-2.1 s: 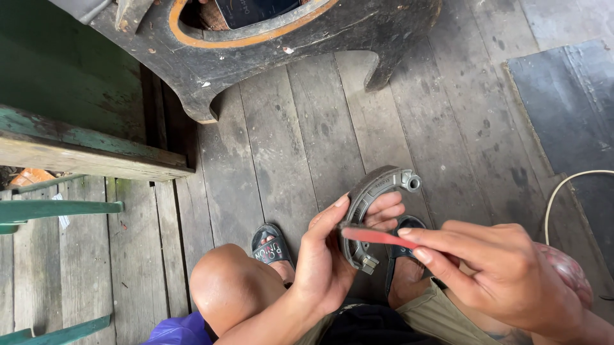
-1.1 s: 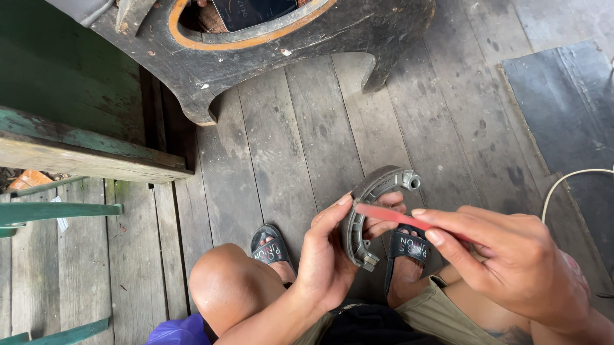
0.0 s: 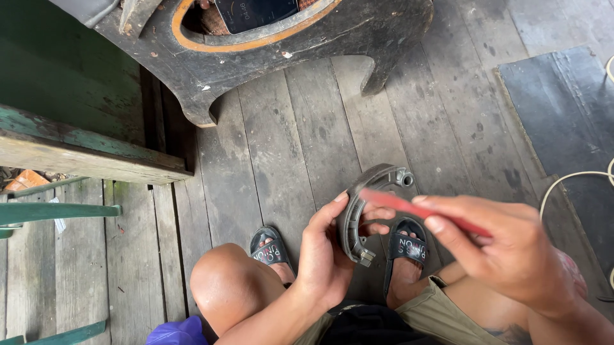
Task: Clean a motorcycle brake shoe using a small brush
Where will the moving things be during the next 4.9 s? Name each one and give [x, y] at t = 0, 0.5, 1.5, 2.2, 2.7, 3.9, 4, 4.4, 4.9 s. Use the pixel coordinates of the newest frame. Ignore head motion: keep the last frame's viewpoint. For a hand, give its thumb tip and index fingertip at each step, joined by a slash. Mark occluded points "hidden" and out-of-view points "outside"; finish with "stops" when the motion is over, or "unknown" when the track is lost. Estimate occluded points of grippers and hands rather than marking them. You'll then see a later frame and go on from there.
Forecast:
small red brush: [422, 212] [411, 228] [433, 212] [400, 250] [412, 225] [397, 245] [411, 224] [409, 229] [421, 221]
left hand: [346, 195]/[379, 203] [348, 196]/[388, 199] [348, 200]/[374, 206] [342, 198]/[387, 199] [346, 198]/[390, 201] [347, 198]/[391, 201] [347, 196]/[391, 198] [350, 198]/[394, 201] [351, 198]/[396, 201]
right hand: [432, 223]/[422, 203] [420, 235]/[404, 219] [444, 218]/[430, 202] [409, 257]/[391, 242] [423, 233]/[409, 219] [409, 252]/[391, 236] [423, 233]/[409, 217] [417, 238]/[402, 220] [430, 225]/[424, 215]

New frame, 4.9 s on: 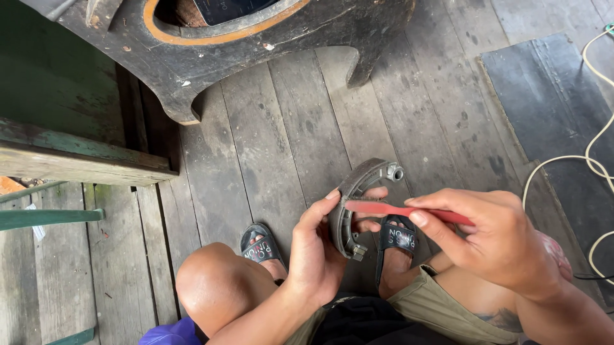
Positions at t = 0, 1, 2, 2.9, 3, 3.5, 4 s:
curved metal brake shoe: [345, 196] [344, 196] [347, 196] [380, 207] [394, 216] [377, 213] [384, 216]
small red brush: [408, 212] [387, 243] [395, 223] [454, 184] [457, 184] [453, 188] [443, 194]
left hand: [337, 191]/[383, 193] [336, 193]/[375, 193] [340, 193]/[381, 194] [369, 222]/[384, 185] [385, 238]/[394, 203] [371, 239]/[374, 199] [376, 239]/[380, 204]
right hand: [418, 215]/[411, 205] [396, 246]/[392, 237] [404, 227]/[403, 220] [468, 184]/[462, 186] [470, 183]/[463, 186] [466, 186]/[452, 194] [458, 195]/[444, 198]

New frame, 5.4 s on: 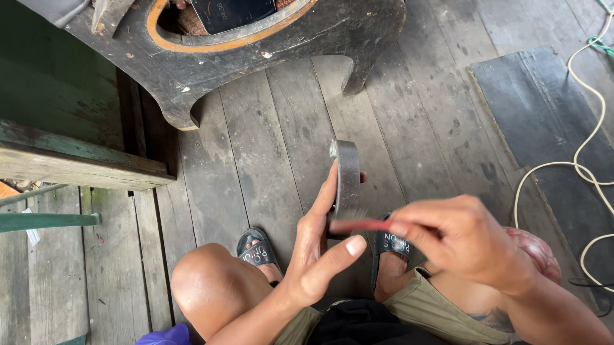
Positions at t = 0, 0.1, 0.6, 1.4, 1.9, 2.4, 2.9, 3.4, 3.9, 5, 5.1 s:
small red brush: [386, 225] [386, 226] [382, 227] [396, 211] [399, 203] [388, 221] [390, 224] [386, 236] [388, 231] [391, 231] [382, 248]
left hand: [360, 240]/[339, 160] [358, 239]/[339, 159] [356, 241]/[343, 160] [356, 236]/[349, 156] [347, 221]/[336, 154] [354, 227]/[341, 158] [355, 232]/[332, 155] [347, 230]/[330, 154] [344, 232]/[325, 158] [361, 241]/[344, 162] [358, 240]/[342, 163]
right hand: [395, 230]/[390, 223] [396, 230]/[394, 227] [393, 230]/[393, 229] [407, 214]/[407, 216] [408, 207]/[410, 208] [397, 228]/[398, 222] [399, 230]/[403, 225] [392, 237]/[397, 232] [397, 235]/[398, 227] [401, 236]/[403, 233] [387, 251]/[402, 255]

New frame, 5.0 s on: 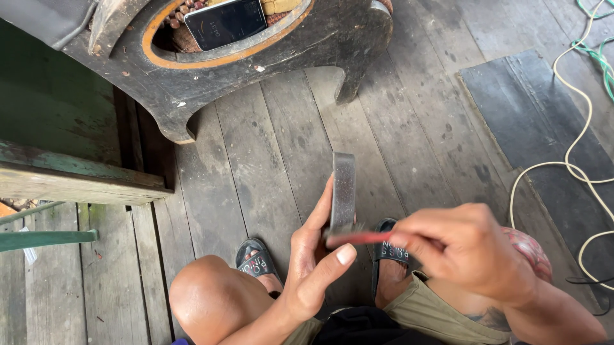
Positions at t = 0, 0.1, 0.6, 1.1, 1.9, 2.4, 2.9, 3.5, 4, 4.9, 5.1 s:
curved metal brake shoe: [343, 195] [341, 198] [335, 198] [319, 197] [314, 200] [319, 199] [347, 211] [343, 211] [365, 236] [349, 219] [349, 214]
small red brush: [384, 237] [376, 253] [379, 246] [383, 231] [387, 238] [383, 243] [406, 217] [429, 194] [428, 200] [397, 221] [404, 197]
left hand: [352, 247]/[334, 171] [350, 246]/[333, 172] [316, 230]/[322, 171] [287, 213]/[316, 167] [281, 217]/[326, 183] [285, 211]/[331, 196] [320, 228]/[362, 201] [353, 233]/[352, 209] [369, 245]/[357, 225] [361, 232]/[351, 197] [376, 247]/[355, 183]
right hand: [392, 241]/[395, 238] [380, 256]/[396, 260] [388, 249]/[390, 244] [396, 230]/[397, 230] [399, 241]/[398, 237] [392, 243]/[394, 241] [418, 216]/[419, 220] [445, 193]/[441, 204] [440, 197]/[437, 218] [406, 225]/[412, 236] [414, 203]/[421, 212]

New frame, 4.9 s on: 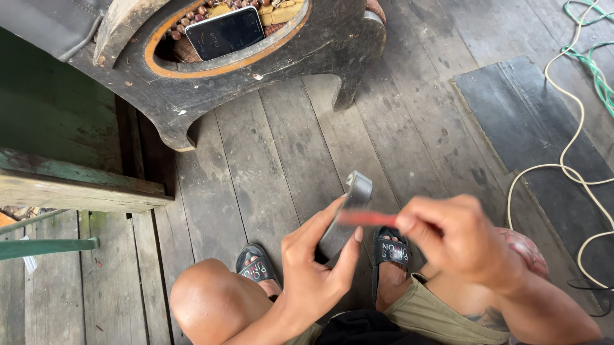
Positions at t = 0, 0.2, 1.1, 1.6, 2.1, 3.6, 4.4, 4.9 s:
curved metal brake shoe: [344, 218] [344, 213] [335, 202] [335, 201] [336, 201] [327, 198] [307, 206] [302, 209]
small red brush: [391, 220] [398, 197] [380, 238] [374, 243] [379, 241] [375, 250] [358, 246] [361, 236]
left hand: [357, 231]/[347, 198] [371, 245]/[349, 184] [323, 233]/[333, 171] [319, 225]/[334, 174] [314, 227]/[331, 173] [326, 195]/[292, 153] [301, 197]/[296, 166] [297, 201]/[285, 171]
right hand: [400, 224]/[407, 235] [407, 202]/[415, 211] [389, 241]/[412, 247] [381, 244]/[412, 252] [385, 236]/[415, 246] [389, 248]/[413, 246] [367, 242]/[389, 243] [372, 234]/[397, 240]

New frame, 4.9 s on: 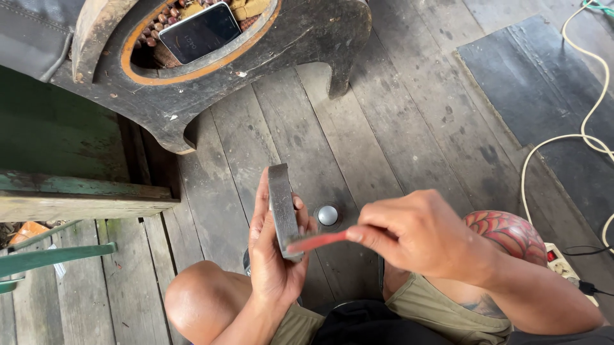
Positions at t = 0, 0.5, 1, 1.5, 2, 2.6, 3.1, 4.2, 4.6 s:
curved metal brake shoe: [283, 211] [279, 217] [287, 225] [296, 247] [309, 258] [308, 257] [311, 261] [301, 250] [298, 247]
small red brush: [341, 237] [337, 239] [332, 257] [348, 219] [358, 214] [363, 221] [359, 209] [356, 211] [350, 238]
left hand: [274, 205]/[265, 172] [277, 209]/[252, 170] [276, 219]/[263, 179] [281, 249]/[267, 197] [297, 261]/[286, 199] [298, 262]/[283, 194] [297, 264]/[285, 197] [287, 252]/[280, 189] [284, 249]/[278, 188]
right hand: [350, 234]/[380, 238] [346, 234]/[379, 242] [339, 255]/[367, 258] [356, 217]/[387, 231] [363, 212]/[388, 233] [372, 216]/[399, 234] [366, 210]/[389, 232] [370, 206]/[408, 220] [358, 237]/[393, 249]

